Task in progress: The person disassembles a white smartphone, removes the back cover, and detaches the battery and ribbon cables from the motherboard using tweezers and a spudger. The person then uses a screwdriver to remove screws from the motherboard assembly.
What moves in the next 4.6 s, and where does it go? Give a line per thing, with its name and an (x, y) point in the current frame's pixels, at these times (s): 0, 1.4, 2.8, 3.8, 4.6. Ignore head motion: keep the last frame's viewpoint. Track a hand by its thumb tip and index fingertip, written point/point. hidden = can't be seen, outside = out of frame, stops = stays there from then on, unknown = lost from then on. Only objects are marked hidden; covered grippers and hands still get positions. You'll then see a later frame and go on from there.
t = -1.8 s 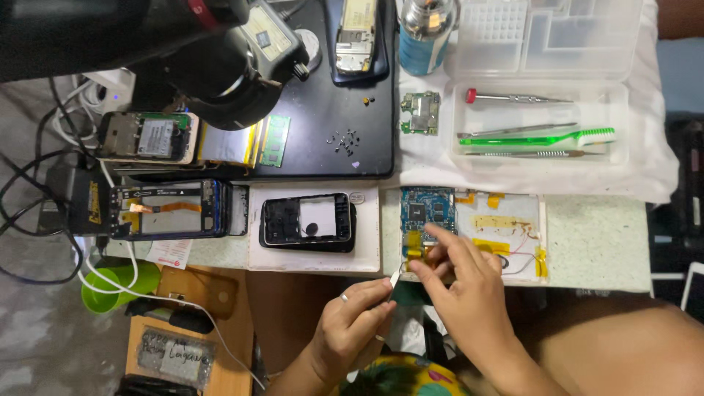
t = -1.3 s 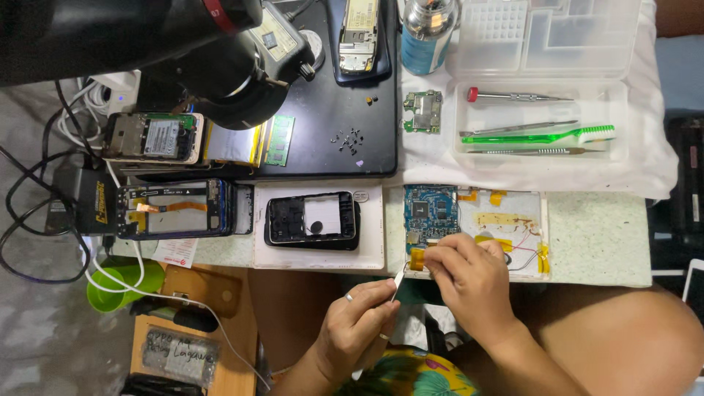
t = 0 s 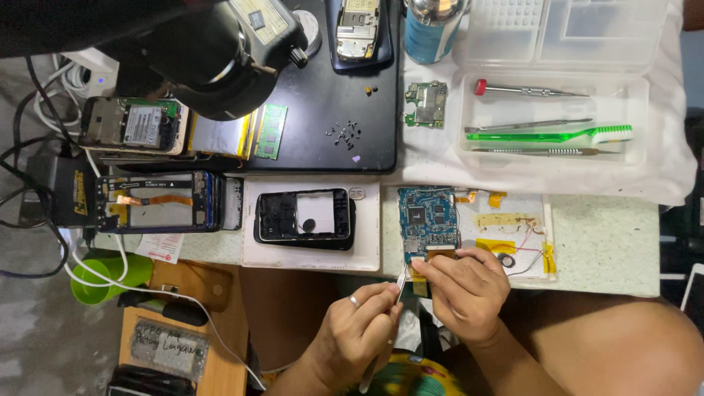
silver tweezers: (388, 319) (386, 226) (380, 242) (402, 251) (353, 267)
piece of yellow tape: hidden (438, 255) (449, 292) (434, 294) hidden
left hand: (398, 305)/(389, 313) (395, 240)/(399, 224) (393, 273)/(403, 259) (430, 270)/(436, 262) (368, 273)/(355, 294)
right hand: (439, 274)/(419, 258) (440, 277)/(422, 263) (458, 257)/(443, 262) (448, 259)/(433, 261) (541, 278)/(551, 281)

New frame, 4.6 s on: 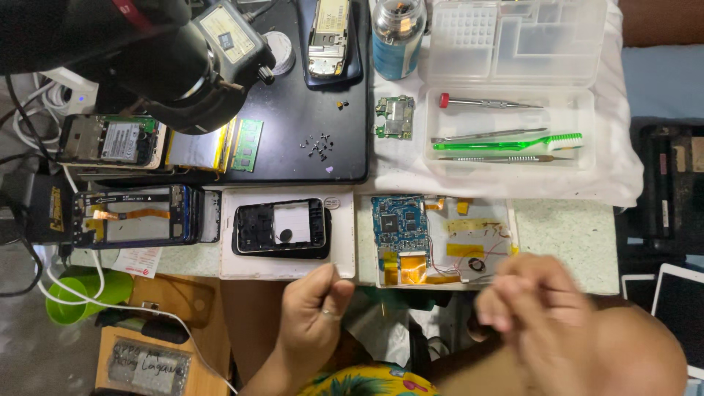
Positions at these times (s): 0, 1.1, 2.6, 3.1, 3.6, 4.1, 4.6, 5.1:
silver tweezers: (333, 277) (360, 274) (356, 265) (355, 265) (353, 266) (354, 265) (351, 260) (356, 265)
opened white device with blue motherboard: (445, 242) (431, 235) stops
left hand: (347, 282)/(336, 304) (335, 300)/(337, 280) (339, 297)/(347, 267) (337, 297)/(343, 267) (331, 305)/(340, 268) (336, 299)/(341, 267) (330, 297)/(336, 265) (334, 301)/(340, 270)
right hand: (510, 282)/(519, 284) (454, 266)/(460, 259) (420, 271)/(433, 262) (404, 279)/(410, 251) (405, 277)/(403, 254) (405, 279)/(401, 255) (404, 281)/(404, 262) (403, 280)/(405, 263)

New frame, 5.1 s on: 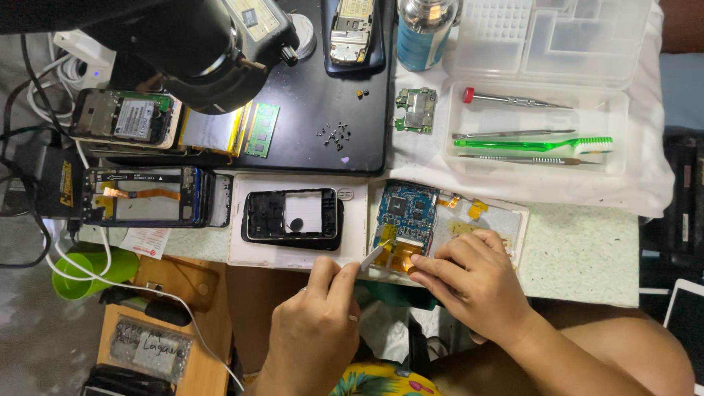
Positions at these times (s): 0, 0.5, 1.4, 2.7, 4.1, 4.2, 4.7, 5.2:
silver tweezers: (367, 261) (369, 261) (375, 261) (375, 265) (419, 234) (421, 234) (405, 233) (411, 235)
left hand: (344, 296)/(351, 265) (347, 297)/(352, 263) (353, 296)/(360, 266) (355, 287)/(355, 268) (409, 252)/(406, 241) (412, 250)/(408, 241) (384, 265)/(389, 242) (390, 274)/(393, 242)
right hand: (415, 279)/(418, 262) (415, 278)/(416, 263) (416, 279)/(417, 264) (412, 283)/(416, 261) (469, 191)/(459, 176) (469, 191)/(459, 176) (447, 210)/(446, 194) (458, 205)/(456, 200)

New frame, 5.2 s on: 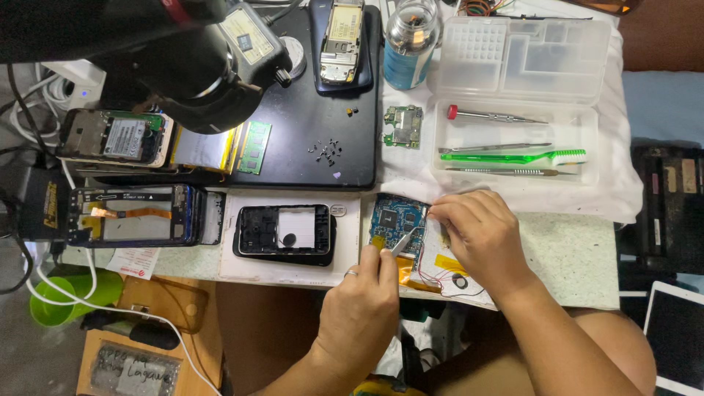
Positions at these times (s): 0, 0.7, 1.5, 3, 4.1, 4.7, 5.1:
silver tweezers: (399, 246) (410, 238) (415, 243) (415, 245) (420, 245) (420, 248) (415, 245)
left hand: (380, 286)/(382, 254) (386, 280)/(400, 243) (411, 286)/(413, 254) (405, 283)/(411, 258) (423, 284)/(417, 263) (407, 290)/(414, 261) (404, 285)/(412, 256)

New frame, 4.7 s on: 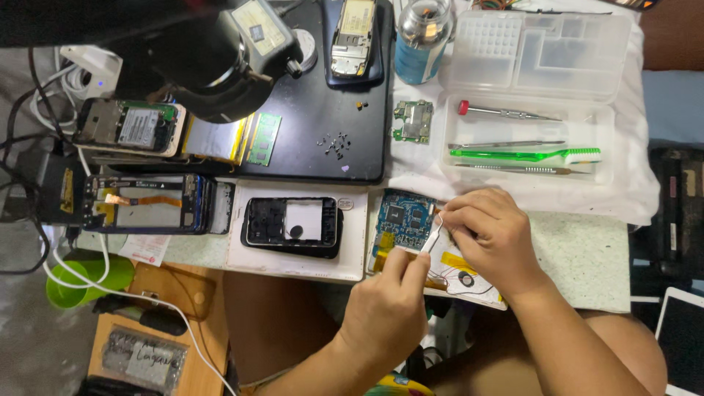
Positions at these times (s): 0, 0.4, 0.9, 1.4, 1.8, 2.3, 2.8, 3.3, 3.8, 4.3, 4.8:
silver tweezers: (429, 243) (424, 240) (430, 240) (426, 241) (429, 242) (429, 241) (424, 240) (427, 236) (382, 247) (408, 264) (436, 228)
small orange flex cable: (438, 210) (439, 210) (439, 210) (440, 210) (440, 210) (440, 209) (439, 211) (439, 211) (441, 212) (450, 211) (459, 209)
left hand: (414, 285)/(422, 256) (411, 279)/(420, 251) (433, 278)/(428, 258) (415, 280)/(423, 255) (425, 287)/(422, 260) (430, 284)/(423, 271) (411, 278)/(420, 253) (431, 278)/(424, 273) (367, 280)/(373, 253) (388, 299)/(399, 272) (426, 252)/(422, 208)
right hand: (447, 222)/(448, 218) (446, 221)/(448, 218) (449, 220)/(448, 221) (449, 222)/(448, 220) (448, 219)/(449, 220) (450, 219)/(449, 220) (448, 222)/(451, 221) (443, 224)/(453, 225) (444, 224)/(447, 207) (447, 223)/(453, 195) (449, 220)/(454, 187)

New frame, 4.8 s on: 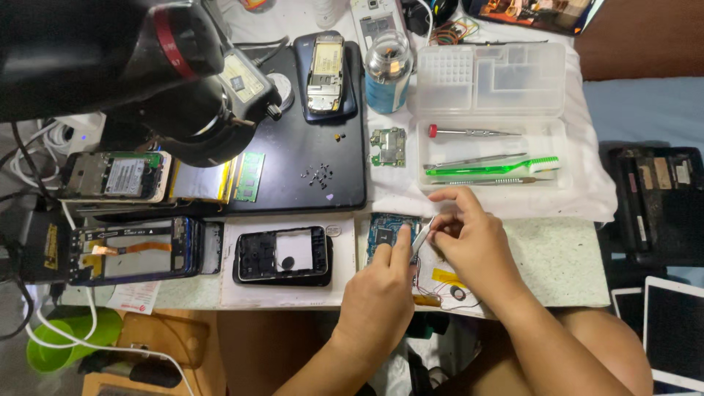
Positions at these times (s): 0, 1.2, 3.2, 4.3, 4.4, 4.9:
silver tweezers: (419, 241) (421, 233) (415, 239) (375, 257) (362, 274) (368, 300)
small orange flex cable: (438, 221) (419, 183) (330, 127) stops
left hand: (412, 265)/(404, 224) (418, 264)/(409, 224) (410, 265)/(404, 225) (378, 280)/(373, 245) (366, 296)/(362, 261) (359, 328)/(362, 297)
right hand: (430, 232)/(431, 201) (416, 193)/(420, 179) unknown

